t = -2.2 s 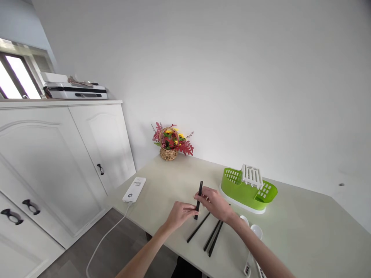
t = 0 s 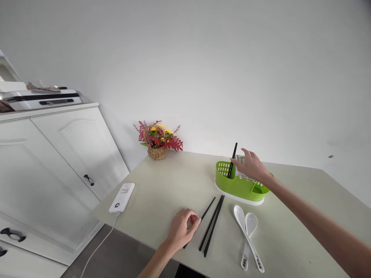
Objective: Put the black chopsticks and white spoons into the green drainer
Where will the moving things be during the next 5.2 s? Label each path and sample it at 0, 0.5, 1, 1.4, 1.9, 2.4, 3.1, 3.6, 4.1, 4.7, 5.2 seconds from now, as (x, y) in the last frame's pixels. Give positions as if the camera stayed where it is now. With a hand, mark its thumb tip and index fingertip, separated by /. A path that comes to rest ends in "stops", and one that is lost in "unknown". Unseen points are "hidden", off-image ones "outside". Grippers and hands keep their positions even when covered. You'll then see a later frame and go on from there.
pair of black chopsticks: (206, 218) (210, 217) (208, 212) (205, 207) (203, 198) (206, 207) (208, 209) (215, 189) (233, 158) (231, 161) (232, 161)
left hand: (199, 219)/(198, 222) (206, 219)/(203, 223) (204, 219)/(202, 220) (195, 218)/(198, 221) (201, 207)/(201, 210) (208, 217)/(208, 219) (208, 223)/(208, 225) (206, 221)/(207, 229) (204, 216)/(205, 228) (204, 214)/(204, 227) (216, 227)/(212, 221)
right hand: (233, 159)/(241, 149) (281, 221)/(282, 209) (293, 247)/(293, 242) (294, 248)/(294, 243) (287, 240)/(285, 234) (208, 199)/(207, 195) (208, 195)/(211, 202) (225, 164)/(227, 170) (236, 136)/(240, 143) (234, 144)/(235, 141) (236, 185)/(230, 185)

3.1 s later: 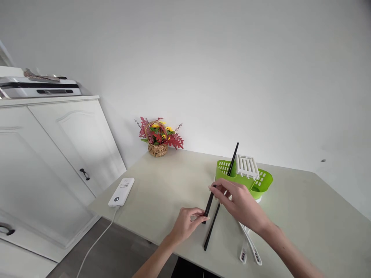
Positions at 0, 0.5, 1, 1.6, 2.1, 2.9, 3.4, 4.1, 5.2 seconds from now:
pair of black chopsticks: (209, 205) (218, 184) (234, 156) stops
pair of black chopsticks: (213, 223) (213, 223) (213, 223) (213, 223) (214, 219) (221, 202) (225, 211) (226, 209) (230, 161)
left hand: (209, 217)/(209, 220) (207, 216)/(208, 223) (205, 211)/(205, 222) (205, 209)/(204, 222) (216, 222)/(212, 216) (222, 213)/(221, 217) (226, 224)/(227, 224) (224, 230)/(223, 232) (218, 225)/(220, 233)
right hand: (212, 188)/(215, 195) (231, 159)/(232, 166) (240, 134)/(242, 142) (236, 143)/(237, 140) (239, 180)/(233, 181) (235, 187)/(231, 176) (229, 194)/(236, 207) (234, 188)/(240, 202) (231, 143)/(234, 151)

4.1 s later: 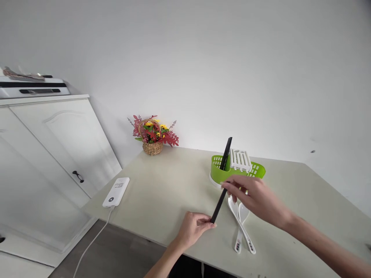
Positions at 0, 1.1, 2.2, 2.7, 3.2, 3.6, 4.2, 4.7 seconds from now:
pair of black chopsticks: (220, 203) (224, 156) (224, 151) stops
white spoon: (240, 224) (240, 224) (240, 224) (241, 218) (247, 214) (231, 216) (202, 161) (223, 160)
left hand: (218, 223)/(218, 226) (213, 219)/(214, 227) (214, 217)/(214, 226) (215, 217)/(214, 224) (215, 216)/(214, 223) (212, 209)/(210, 200) (191, 163)/(191, 160) (217, 160)/(223, 158)
right hand: (225, 181)/(232, 195) (224, 138)/(227, 146) (255, 224)/(256, 231) (247, 233)/(259, 252) (256, 228)/(257, 238) (251, 237)/(248, 246) (276, 223)/(270, 213) (283, 226)/(277, 222)

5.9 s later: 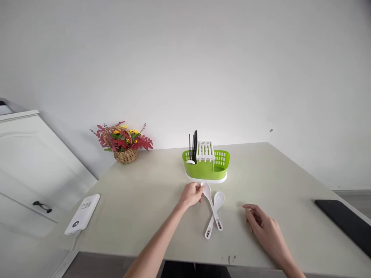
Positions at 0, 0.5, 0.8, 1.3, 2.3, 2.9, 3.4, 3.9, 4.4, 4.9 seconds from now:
white spoon: (212, 205) (168, 144) (180, 153) (186, 160) stops
white spoon: (214, 214) (214, 214) (214, 214) (214, 214) (217, 222) (174, 141) (182, 153) (183, 157) stops
left hand: (205, 185)/(202, 192) (158, 143)/(156, 147) (171, 152)/(170, 153) (181, 161)/(184, 159) (222, 201)/(222, 203) (168, 138)/(165, 132) (179, 151)/(180, 150) (178, 156)/(184, 153) (164, 183)/(165, 185) (159, 208)/(163, 212)
right hand: (246, 211)/(243, 208) (246, 212)/(244, 210) (246, 211)/(244, 209) (246, 210)/(244, 209) (246, 211)/(244, 210) (246, 212)/(244, 210) (246, 211)/(243, 210) (246, 212)/(244, 210) (245, 212)/(243, 209) (216, 185)/(215, 170)

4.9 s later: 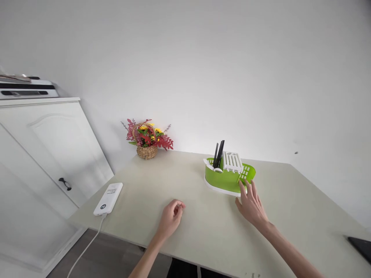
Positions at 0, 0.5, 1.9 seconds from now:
right hand: (239, 195)/(239, 180) (231, 191)/(238, 182) (236, 179)/(238, 173)

